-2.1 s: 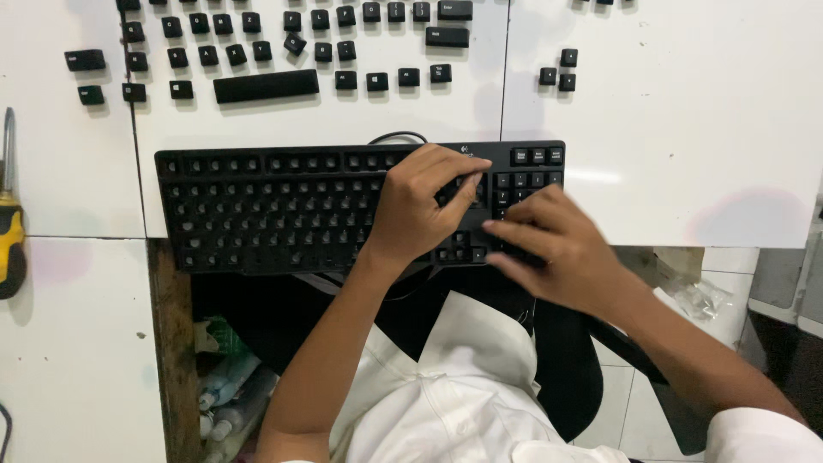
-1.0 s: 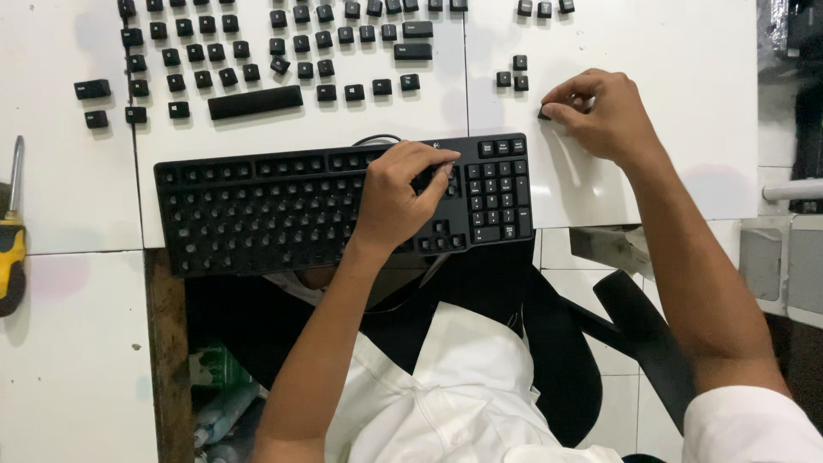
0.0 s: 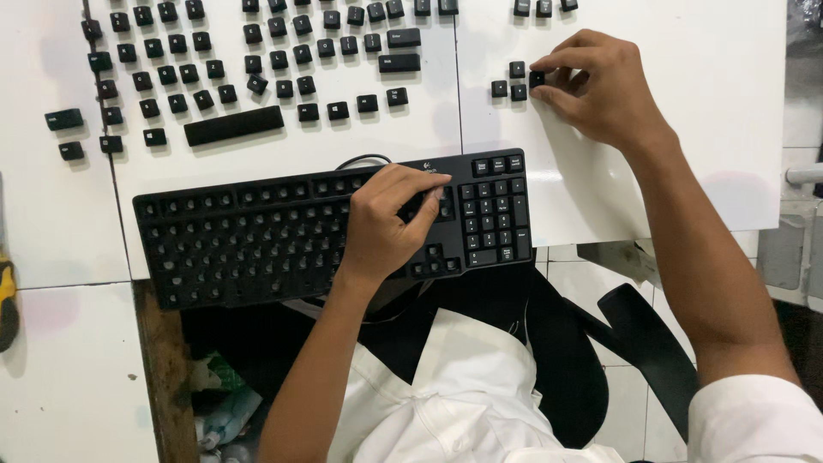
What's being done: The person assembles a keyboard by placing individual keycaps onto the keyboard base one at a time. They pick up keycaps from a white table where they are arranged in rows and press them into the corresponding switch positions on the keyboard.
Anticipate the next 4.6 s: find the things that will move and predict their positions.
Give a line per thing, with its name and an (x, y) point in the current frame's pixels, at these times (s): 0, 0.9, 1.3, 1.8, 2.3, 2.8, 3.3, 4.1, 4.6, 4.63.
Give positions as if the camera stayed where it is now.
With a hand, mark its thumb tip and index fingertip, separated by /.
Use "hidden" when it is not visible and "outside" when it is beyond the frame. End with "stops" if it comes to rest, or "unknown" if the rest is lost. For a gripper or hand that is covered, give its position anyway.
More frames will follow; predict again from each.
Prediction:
left hand: (437, 190)/(447, 181) (437, 188)/(448, 179) (438, 188)/(448, 179) (444, 185)/(456, 177) (442, 186)/(454, 178) (442, 187)/(454, 179) (442, 186)/(454, 178) (441, 189)/(450, 180) (454, 162)/(463, 147) (461, 149)/(467, 129)
right hand: (534, 93)/(535, 69) (502, 106)/(504, 63) (498, 99)/(501, 72) (524, 111)/(528, 53) (518, 109)/(522, 53) (522, 107)/(519, 60) (501, 115)/(500, 66) (502, 102)/(499, 76) (538, 97)/(543, 61) (538, 96)/(543, 62)

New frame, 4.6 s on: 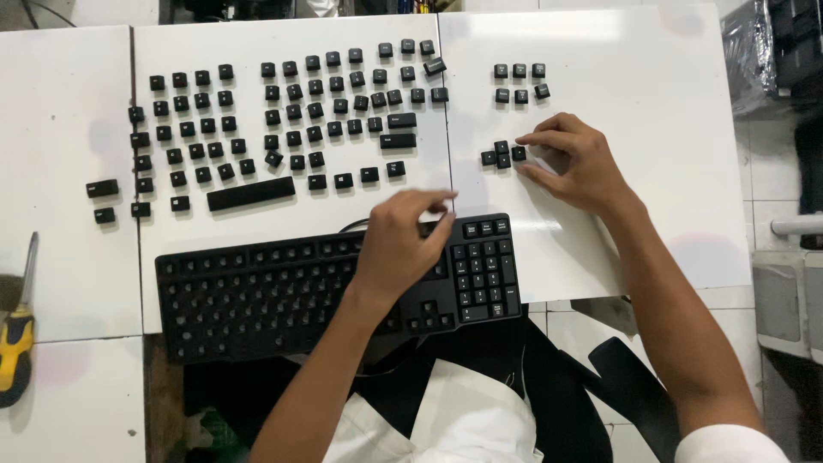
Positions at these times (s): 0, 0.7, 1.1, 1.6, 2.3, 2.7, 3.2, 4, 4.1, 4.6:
black square keycap: (471, 230) (471, 230) (471, 230) (471, 230) (471, 230) (471, 230) (472, 233) (573, 165) (578, 170) (587, 155)
left hand: (450, 215)/(455, 199) (476, 167)/(478, 149) (479, 168)/(484, 148) (484, 166)/(481, 148) (441, 252)/(435, 223) (409, 285)/(412, 251) (437, 263)/(445, 229) (447, 270)/(457, 236) (457, 267)/(465, 234) (459, 262)/(467, 228)
right hand: (518, 168)/(521, 140) (517, 163)/(517, 143) (518, 162)/(517, 144) (516, 163)/(515, 145) (515, 218)/(516, 187) (464, 303)/(455, 283) (472, 240)/(467, 226) (577, 170)/(576, 158) (578, 165)/(577, 163) (590, 169)/(584, 142)

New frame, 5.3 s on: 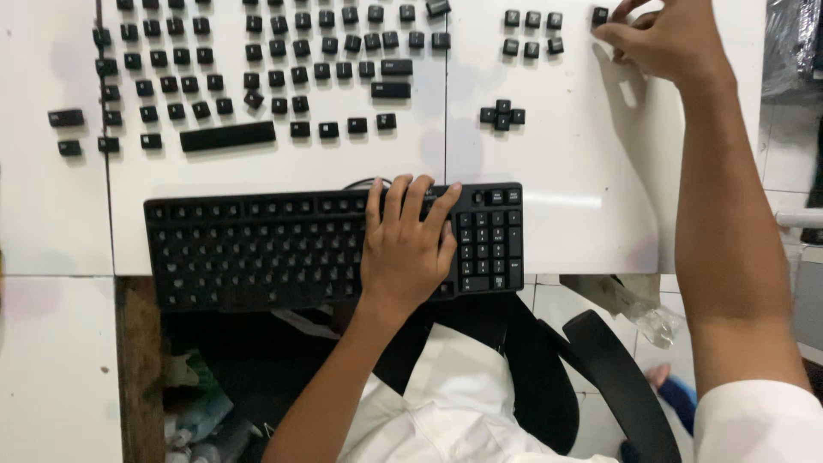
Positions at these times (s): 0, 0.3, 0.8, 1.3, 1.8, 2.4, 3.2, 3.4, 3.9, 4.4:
black square keycap: (496, 197) (496, 197) (501, 202) (562, 151) (625, 98) (612, 23) stops
left hand: (448, 227)/(456, 190) (443, 227)/(455, 191) (448, 231)/(459, 199) (451, 235)/(463, 202) (460, 239)/(471, 202) stops
right hand: (597, 31)/(620, 22) (524, 180)/(518, 154) (506, 207)/(502, 190) (572, 157)/(573, 140) (637, 93)/(628, 86) (602, 40)/(609, 15) (602, 38)/(600, 18) (603, 40)/(599, 16) (613, 40)/(610, 16) (601, 45)/(606, 15)

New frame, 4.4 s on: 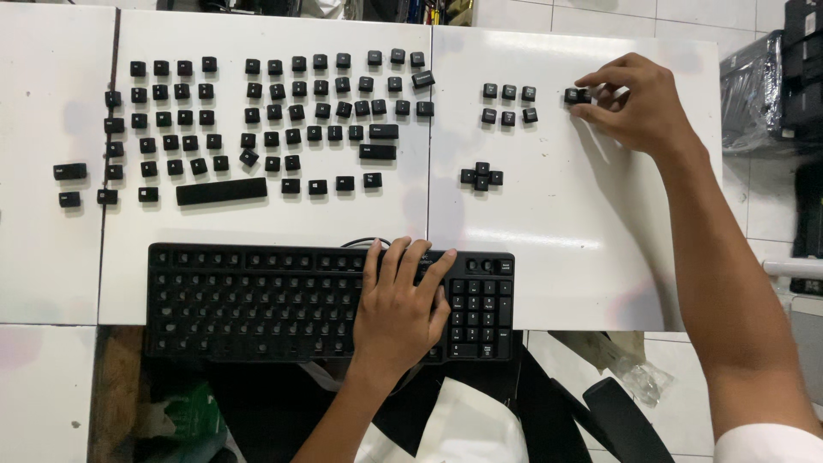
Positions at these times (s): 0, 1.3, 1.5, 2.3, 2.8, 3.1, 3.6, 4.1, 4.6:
black square keycap: (505, 268) (505, 268) (505, 268) (505, 268) (505, 268) (505, 268) (498, 258) (501, 263) (527, 232)
right hand: (575, 111)/(578, 85) (574, 110)/(575, 87) (573, 110)/(575, 89) (588, 107)/(584, 88) (588, 107)/(584, 89) (586, 112)/(597, 77) (511, 266)/(496, 247) (504, 267)/(498, 255) (534, 245)/(533, 233)

